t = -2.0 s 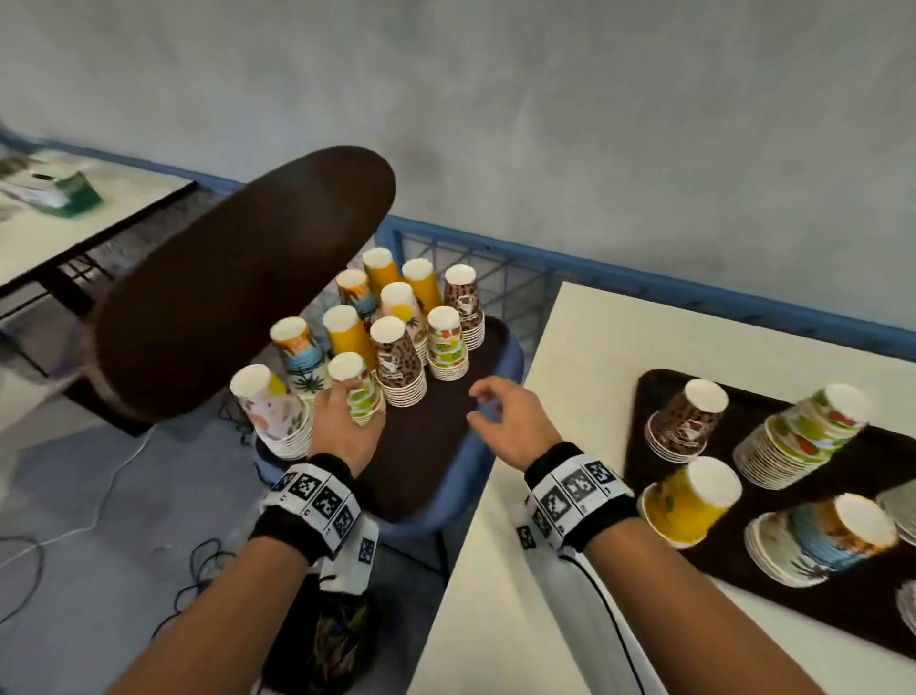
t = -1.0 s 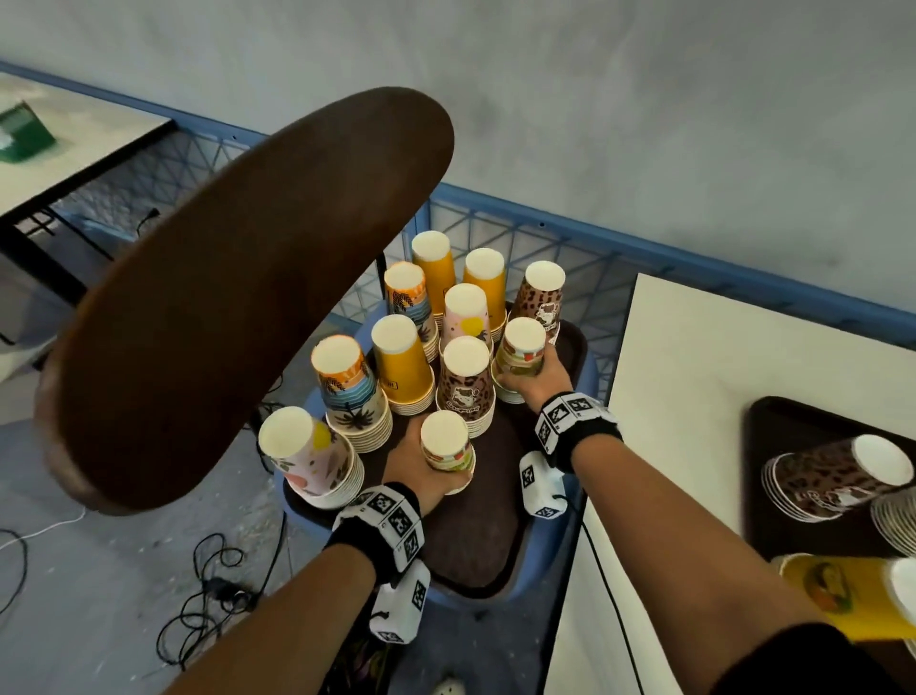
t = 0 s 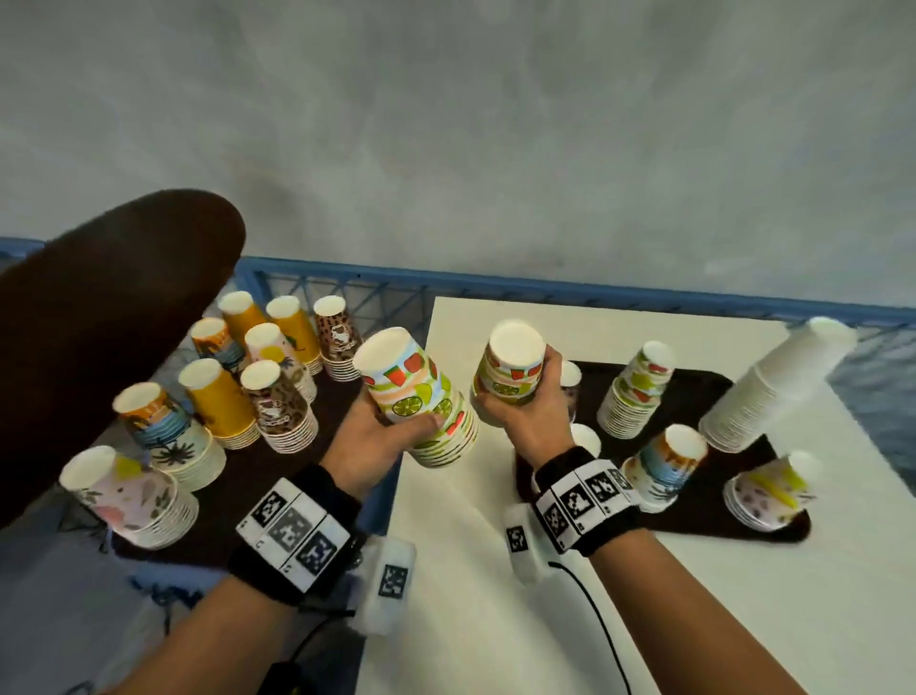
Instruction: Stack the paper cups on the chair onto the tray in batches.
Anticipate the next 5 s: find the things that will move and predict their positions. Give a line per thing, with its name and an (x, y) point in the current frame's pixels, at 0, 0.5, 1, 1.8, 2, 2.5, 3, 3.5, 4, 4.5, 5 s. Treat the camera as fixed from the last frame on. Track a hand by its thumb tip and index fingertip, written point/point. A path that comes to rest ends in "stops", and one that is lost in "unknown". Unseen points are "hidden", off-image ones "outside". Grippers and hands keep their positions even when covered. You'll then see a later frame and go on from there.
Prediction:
fruit-print cup stack: (415, 396) (656, 401) (636, 319) (679, 340) stops
fruit-print cup stack: (508, 370) (808, 384) (710, 329) hidden hidden hidden hidden hidden hidden hidden hidden
pink patterned cup stack: (129, 497) (129, 497) (129, 497) (129, 497) (129, 497) (129, 497) (129, 497) (136, 493) (233, 483) (252, 489) (267, 467)
leopard-print cup stack: (279, 406) (279, 406) (279, 406) (279, 406) (279, 406) (279, 406) (279, 406) (281, 406) (281, 439) (311, 457) (335, 445)
left hand: (443, 425)/(430, 383) (703, 421)/(681, 375) (682, 325)/(631, 300) (702, 367)/(670, 325) (691, 376)/(654, 336) (639, 377)/(611, 341) (281, 427)/(263, 405) (146, 466)/(82, 461) (248, 489)/(206, 461) (270, 515)/(228, 476) (293, 495)/(263, 456)
right hand: (477, 398)/(522, 345) (768, 408)/(823, 358) (695, 350)/(723, 311) (694, 323)/(688, 298) (682, 332)/(680, 306) (678, 314)/(677, 292) (367, 427)/(366, 414) (259, 415)/(292, 367) (243, 475)/(267, 417) (282, 491)/(307, 432) (300, 486)/(331, 420)

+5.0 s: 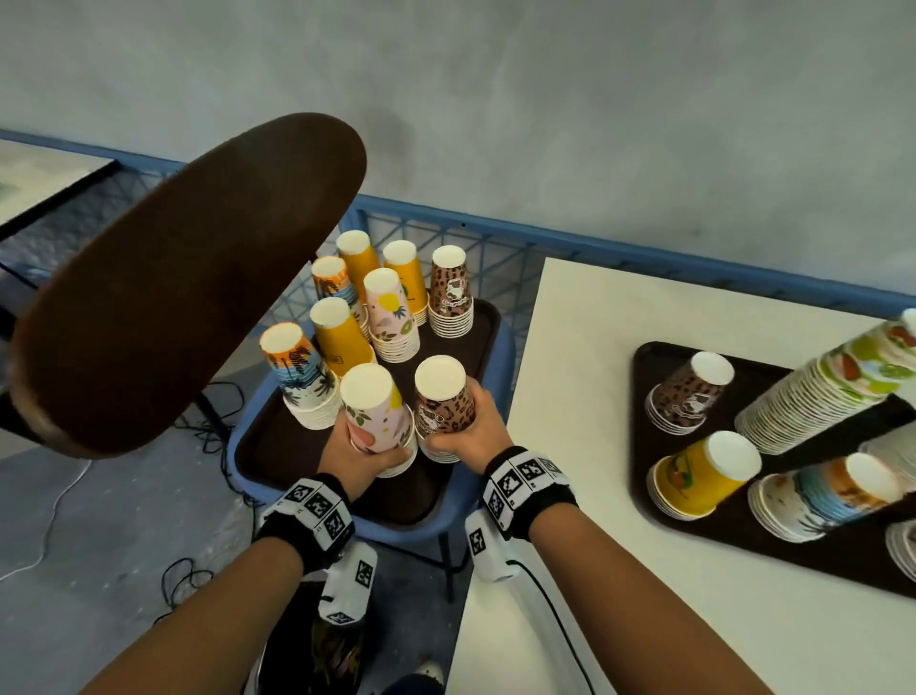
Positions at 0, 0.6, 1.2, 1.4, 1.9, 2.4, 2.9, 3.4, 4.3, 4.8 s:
pink patterned cup stack: (378, 417) (658, 376) (669, 343) (706, 342) outside hidden hidden hidden hidden hidden
leopard-print cup stack: (444, 406) (729, 364) (703, 376) stops
left hand: (412, 454)/(377, 405) (681, 419)/(628, 361) (698, 385)/(629, 336) (730, 388)/(664, 332) outside unknown
right hand: (419, 446)/(447, 380) (703, 392)/(755, 335) (703, 363)/(725, 321) (708, 363)/(728, 328) outside unknown

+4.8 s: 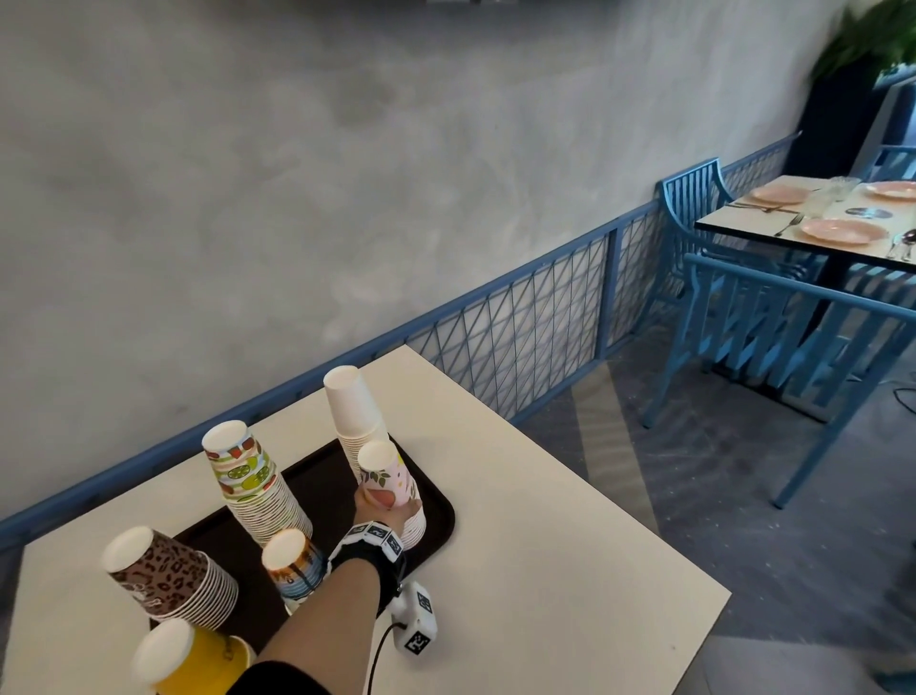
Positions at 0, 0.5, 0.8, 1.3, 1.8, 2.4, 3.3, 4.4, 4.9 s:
palm-print cup stack: outside outside outside outside outside outside outside (143, 668) (293, 519)
yellow cup stack: outside outside outside outside outside outside outside outside (103, 618)

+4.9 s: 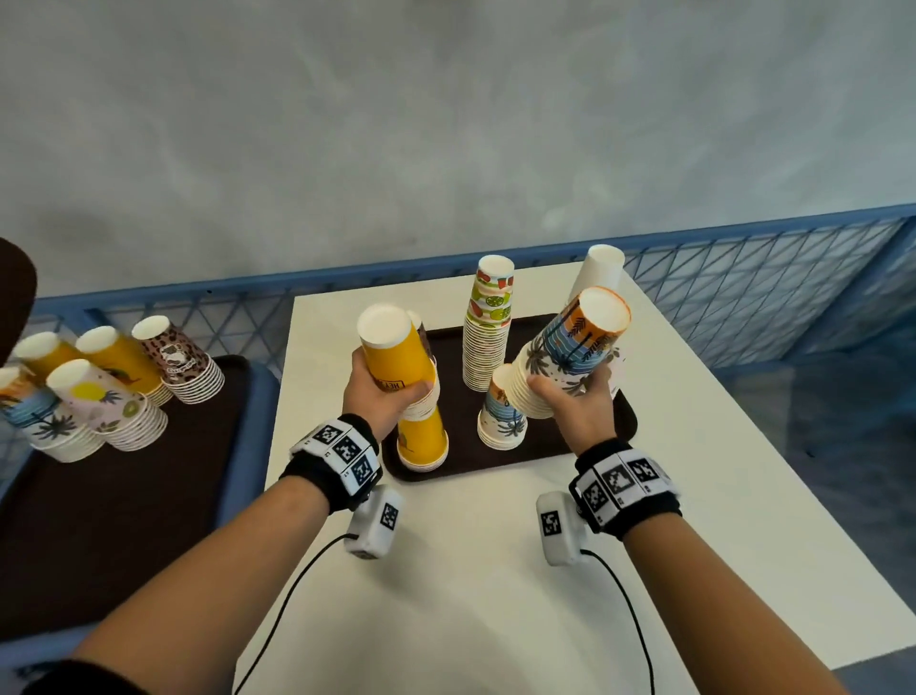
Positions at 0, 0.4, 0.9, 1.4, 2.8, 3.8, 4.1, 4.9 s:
palm-print cup stack: (568, 353) (516, 381) (516, 389) stops
yellow cup stack: (398, 360) (419, 395) (420, 407) stops
palm-print cup stack: (43, 416) (43, 416) (43, 416) (43, 416) (44, 412) (142, 471) (160, 461) (497, 321)
pink patterned cup stack: (107, 406) (107, 406) (107, 406) (107, 406) (91, 400) (168, 447) (267, 432) (659, 315)
left hand: (430, 387)/(381, 346) (445, 417)/(397, 383) (443, 437)/(393, 407) (423, 469)/(392, 456) (46, 386)/(3, 383) (172, 487)/(138, 463) (196, 472)/(156, 455) (527, 358)/(490, 319)
right hand: (525, 378)/(562, 346) (497, 411)/(525, 376) (497, 416)/(524, 385) (499, 455)/(516, 452) (92, 421)/(107, 375) (158, 490)/(196, 433) (250, 486)/(286, 418) (607, 348)/(663, 306)

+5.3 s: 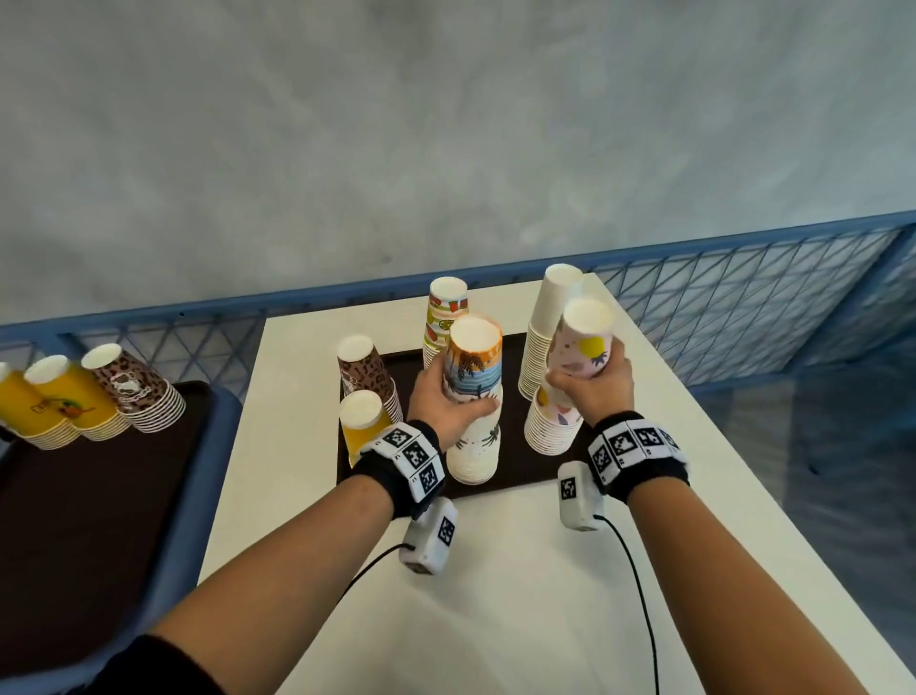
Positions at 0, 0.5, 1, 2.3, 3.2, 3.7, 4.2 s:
palm-print cup stack: (474, 370) (474, 390) stops
pink patterned cup stack: (580, 348) (569, 369) stops
yellow cup stack: (76, 397) (76, 397) (76, 397) (87, 397) (84, 464) (98, 483) (118, 461)
leopard-print cup stack: (133, 387) (133, 387) (133, 387) (133, 387) (138, 422) (128, 439) (165, 413)
left hand: (505, 403)/(464, 354) (501, 420)/(461, 378) (465, 452)/(436, 428) (52, 367)/(31, 335) (48, 413)/(24, 389) (73, 480)/(83, 461) (112, 470)/(111, 452)
right hand: (547, 376)/(590, 342) (537, 397)/(577, 375) (513, 493)/(532, 498) (115, 378)/(144, 346) (96, 450)/(140, 406) (101, 472)/(137, 416) (113, 456)/(166, 397)

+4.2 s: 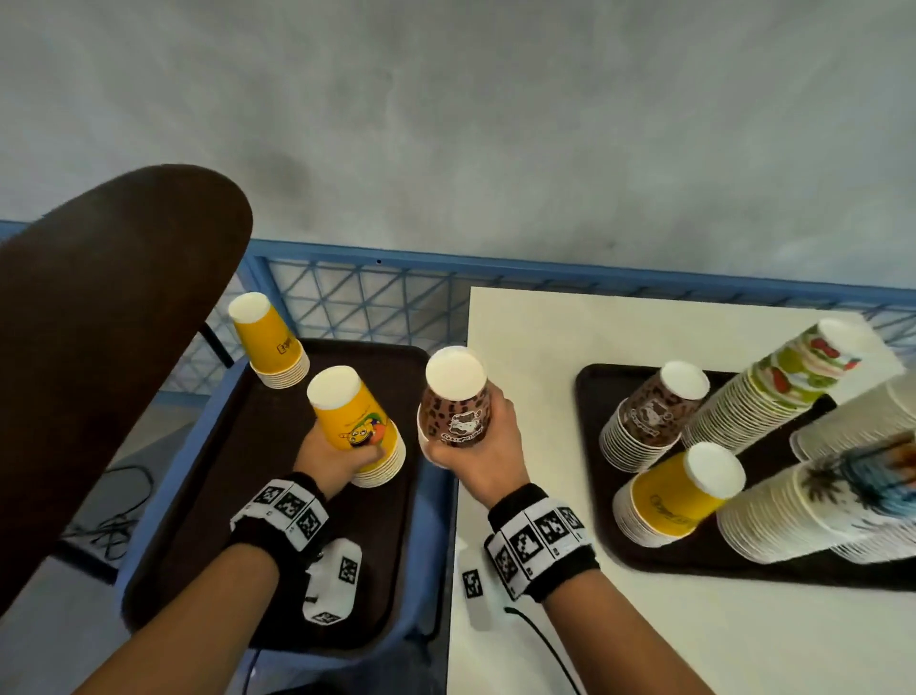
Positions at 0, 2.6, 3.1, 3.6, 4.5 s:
yellow cup stack: (355, 424) hidden hidden hidden (708, 468)
leopard-print cup stack: (454, 403) (687, 375) stops

